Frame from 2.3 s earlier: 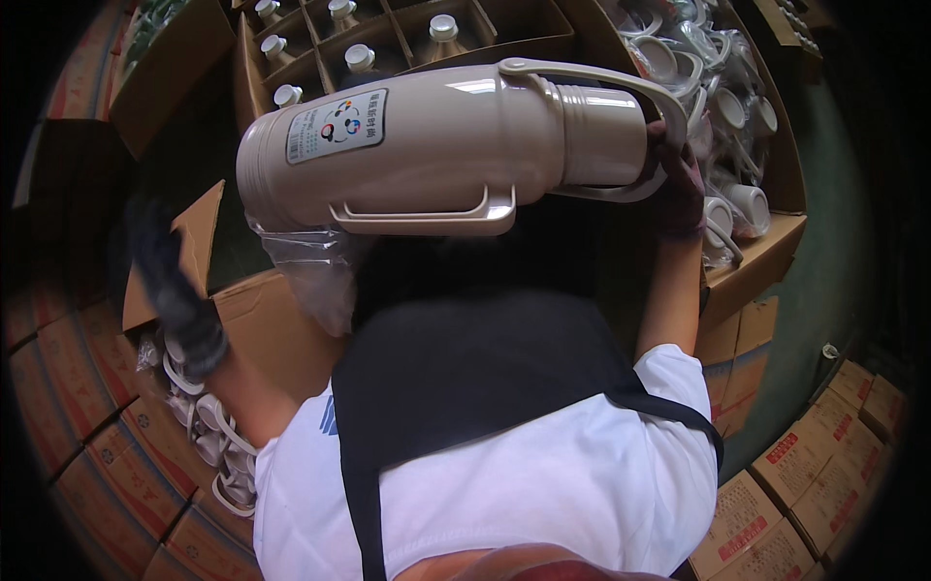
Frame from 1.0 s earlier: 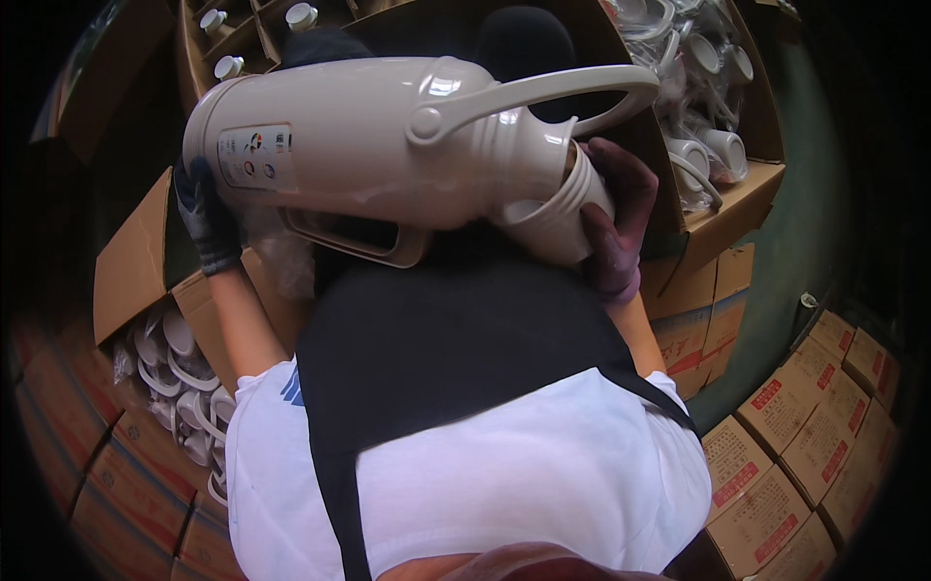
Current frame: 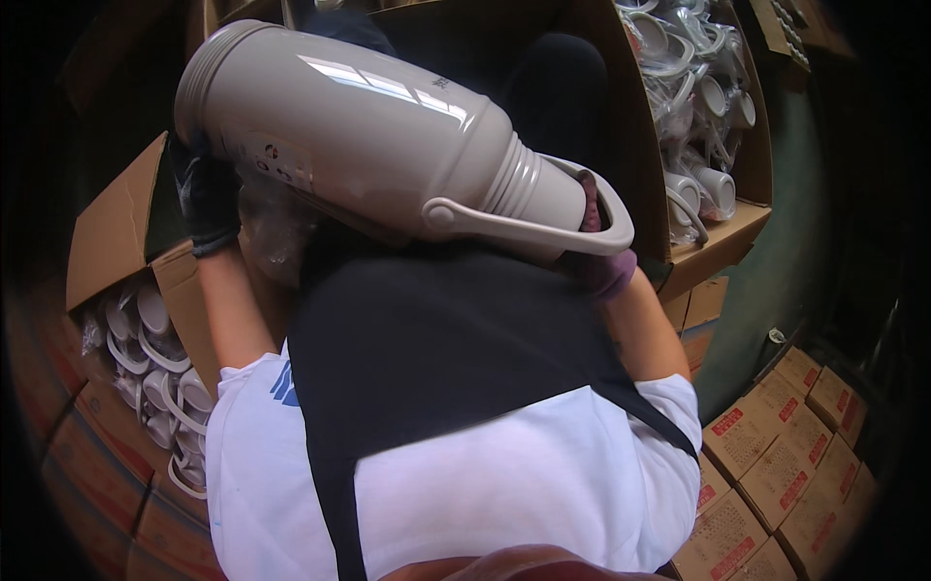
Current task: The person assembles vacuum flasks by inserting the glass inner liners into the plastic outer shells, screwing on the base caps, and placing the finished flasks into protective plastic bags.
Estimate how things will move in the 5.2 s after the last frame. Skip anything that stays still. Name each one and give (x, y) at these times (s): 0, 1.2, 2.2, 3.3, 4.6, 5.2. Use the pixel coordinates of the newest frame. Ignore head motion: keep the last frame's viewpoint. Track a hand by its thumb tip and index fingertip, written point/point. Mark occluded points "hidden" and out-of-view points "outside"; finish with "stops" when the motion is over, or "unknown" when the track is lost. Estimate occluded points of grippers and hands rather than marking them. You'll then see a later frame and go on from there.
beige plastic flask shell: (364, 138) (352, 95) (385, 38) (406, 14) stops
beige flask cup lid: (545, 206) (532, 157) hidden hidden hidden hidden
round beige base cap: (207, 76) (195, 45) outside outside outside outside
left hand: (209, 151)/(192, 123) (167, 110)/(185, 81) outside unknown
right hand: (576, 186)/(541, 166) (522, 212)/(541, 133) outside outside unknown

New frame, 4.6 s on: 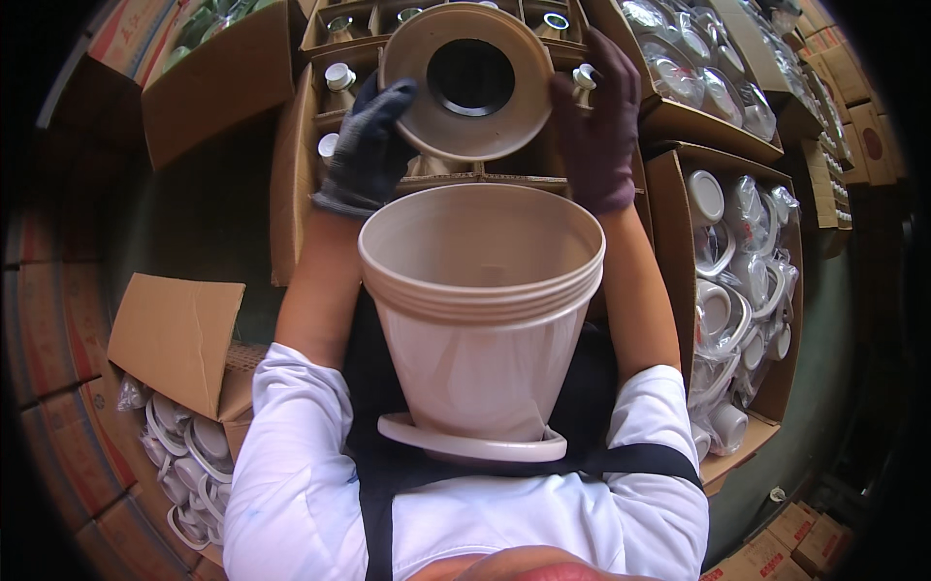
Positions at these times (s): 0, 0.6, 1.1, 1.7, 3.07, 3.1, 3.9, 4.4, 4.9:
beige plastic flask shell: (480, 327) (480, 327) (480, 327) (480, 327) (480, 327) (480, 327) (512, 361) (516, 350) (506, 343)
beige flask cup lid: hidden hidden hidden (498, 494) (498, 494) (498, 494) (503, 476) (505, 470) (496, 472)
round beige base cap: (467, 81) (424, 96) (449, 54) (238, 134) (542, 132) (542, 168) (550, 222) (553, 219) (534, 211)
silvery glass liner: (582, 84) (587, 147) (648, 119) (584, 93) (528, 286) (528, 286) hidden hidden hidden
left hand: (400, 102)/(398, 72) (359, 126)/(362, 108) (508, 93)/(539, 93) (380, 77)/(416, 52) (426, 159)/(440, 70) (405, 174)/(448, 89) (455, 271)/(474, 195) (455, 260)/(486, 191) (401, 176)/(456, 140)
right hand: (538, 88)/(569, 48) (576, 142)/(599, 114) (679, 67)/(728, 33) (724, 304)/(734, 178) (696, 146)/(634, 71) (700, 162)/(631, 87) (682, 211)/(597, 158) (662, 209)/(595, 165) (722, 234)/(643, 171)

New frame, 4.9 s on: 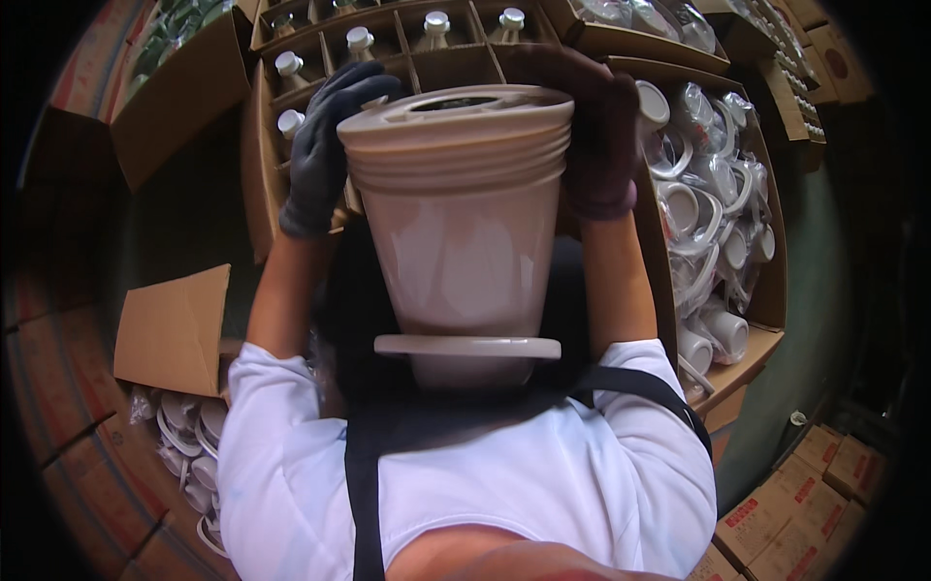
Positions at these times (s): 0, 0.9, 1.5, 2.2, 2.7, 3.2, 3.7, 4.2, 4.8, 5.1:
beige plastic flask shell: (463, 247) (471, 241) (451, 249) (458, 246) (467, 262) (480, 279) (495, 324) (495, 319) (545, 349) (540, 367)
round beige base cap: (455, 113) (477, 118) (431, 131) (455, 133) (462, 142) (498, 150) (544, 238) (536, 243) (629, 256) (637, 331)
left hand: (339, 109)/(388, 81) (369, 75)/(438, 92) (337, 100)/(392, 89) (321, 108)/(373, 73) (288, 135)/(371, 73) (483, 201)/(465, 137) (450, 144)/(503, 129) (471, 207)/(508, 196) (486, 325)/(472, 291) (479, 310)/(483, 287)
right hand: (633, 93)/(544, 59) (543, 129)/(525, 113) (616, 139)/(514, 89) (656, 150)/(524, 75) (602, 77)/(485, 81) (526, 52)/(426, 69) (601, 275)/(530, 238) (550, 274)/(619, 248) (636, 249)/(673, 249) (661, 389)/(677, 346)

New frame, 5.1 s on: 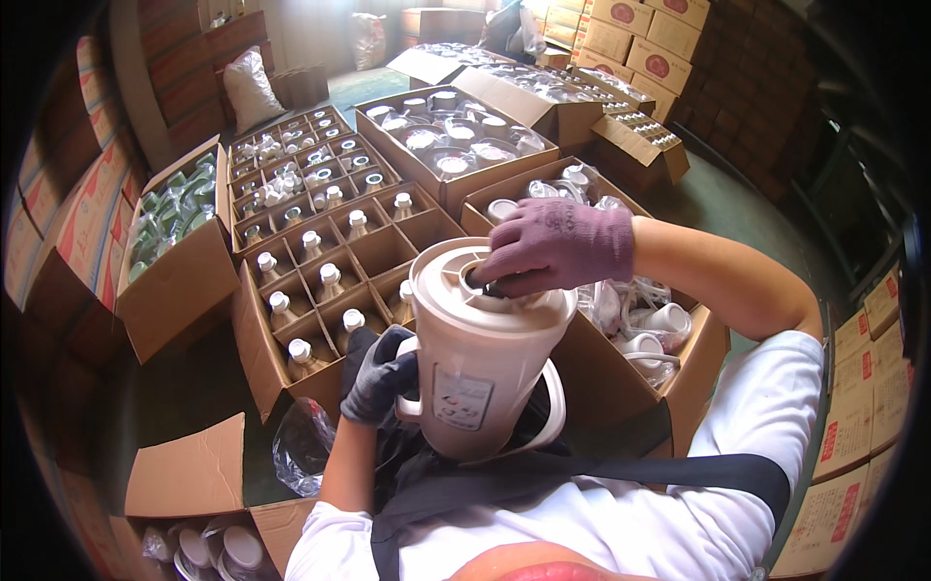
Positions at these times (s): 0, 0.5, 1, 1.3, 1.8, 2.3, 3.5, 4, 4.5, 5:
beige plastic flask shell: (477, 375) (480, 364) (488, 370) (480, 363) (436, 383) (453, 382) (453, 345) (453, 345) (453, 345) (431, 357)
round beige base cap: (487, 288) (491, 269) (505, 276) (499, 264) (413, 302) (444, 306) (445, 268) (445, 268) (445, 268) (413, 273)
clear plastic bag: (303, 447) (303, 447) (303, 447) (303, 447) (303, 447) (303, 447) (210, 238) (304, 239) (386, 218) (422, 320)
left hand: (420, 352)/(421, 346) (433, 368)/(430, 352) (457, 375)/(448, 356) (456, 368)/(443, 353) (382, 386)/(380, 340) (388, 384)/(392, 336) (295, 156)/(291, 132) (336, 161)/(322, 141) (352, 240)/(347, 210) (391, 432)/(376, 409)
right hand: (507, 293)/(508, 276) (498, 268)/(502, 258) (508, 269)/(516, 265) (499, 263)/(524, 258) (448, 308)/(415, 307) (447, 305)/(424, 302) (405, 115)/(377, 145) (393, 134)/(379, 139) (499, 224)/(485, 224) (514, 388)/(507, 371)

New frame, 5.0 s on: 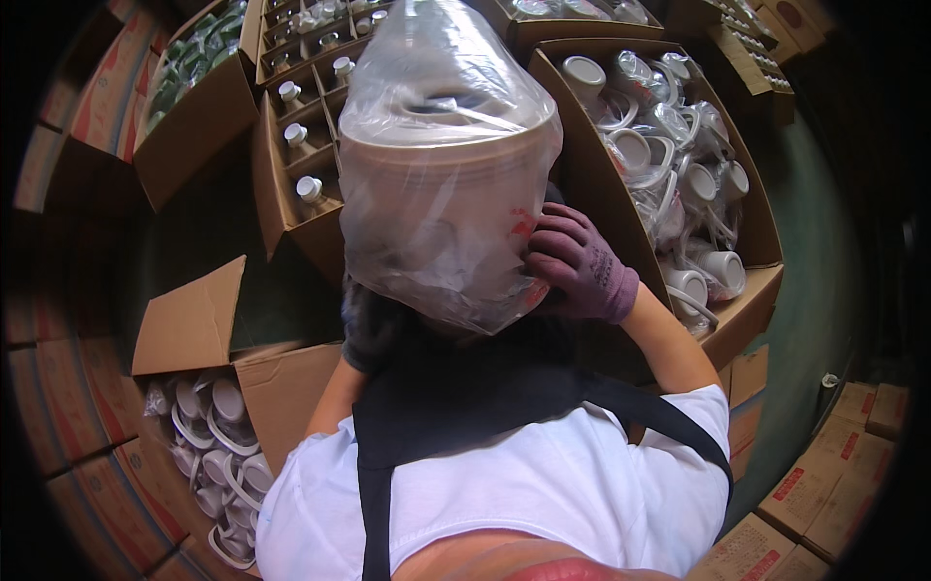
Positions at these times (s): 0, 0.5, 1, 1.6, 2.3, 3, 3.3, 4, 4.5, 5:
beige plastic flask shell: (444, 225) (463, 229) (610, 187) (797, 276) (782, 301) (777, 260) (733, 251) (737, 238) stops
beige flask cup lid: hidden hidden (564, 287) (782, 299) (815, 328) (821, 287) (749, 257) hidden hidden hidden
round beige base cap: (448, 116) (485, 91) hidden hidden hidden hidden hidden hidden hidden hidden
clear plastic bag: (448, 174) (472, 177) (620, 161) (804, 254) (777, 284) (772, 253) (726, 245) (736, 234) stops
beige plastic flask shell: hidden hidden hidden (732, 188) (732, 188) (726, 169) (727, 170) (730, 187) (793, 148) (427, 289)
clear plastic bag: hidden hidden hidden (718, 189) (718, 189) (711, 162) (712, 163) (717, 186) (768, 127) (375, 274)
round beige base cap: hidden hidden hidden hidden hidden hidden hidden hidden (633, 77) (285, 287)
left hand: (386, 296)/(374, 269) (396, 223)/(388, 194) (487, 110)/(501, 100) (766, 266)/(770, 260) (701, 254)/(706, 243) (729, 200)/(733, 185) (732, 203)/(735, 194) (658, 144)/(668, 136) (468, 135)/(475, 115) (217, 260)/(212, 257)
right hand: (534, 287)/(530, 267) (519, 298)/(514, 290) (660, 296)/(672, 273) (826, 318)/(824, 307) (847, 362)/(842, 327) (847, 281)/(837, 268) (768, 259)/(771, 264) (751, 183)/(748, 173) unknown

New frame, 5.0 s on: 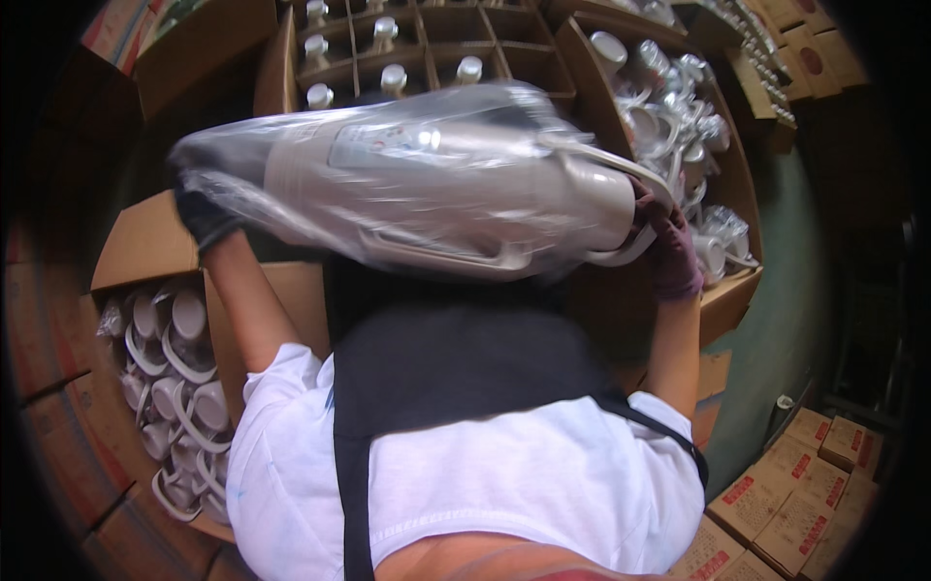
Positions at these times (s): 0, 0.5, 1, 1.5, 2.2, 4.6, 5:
beige plastic flask shell: (444, 192) (429, 152) (433, 79) (428, 84) (427, 131) outside outside
clear plastic bag: (386, 174) (325, 218) (285, 150) (260, 226) stops
round beige base cap: (284, 174) (288, 100) (320, 47) (313, 55) (375, 16) (450, 9) (337, 26)
left hand: (205, 156)/(199, 154) (338, 232)/(327, 209) (280, 214)/(283, 199) (238, 197)/(232, 188) (319, 29)/(341, 29) (229, 67)/(276, 20) (333, 13)/outside
right hand: (659, 214)/(650, 196) (637, 228)/(615, 224) (606, 142)/(592, 133) (613, 149)/(601, 141) (549, 160)/(553, 137) (549, 12)/outside (484, 2)/(429, 7)

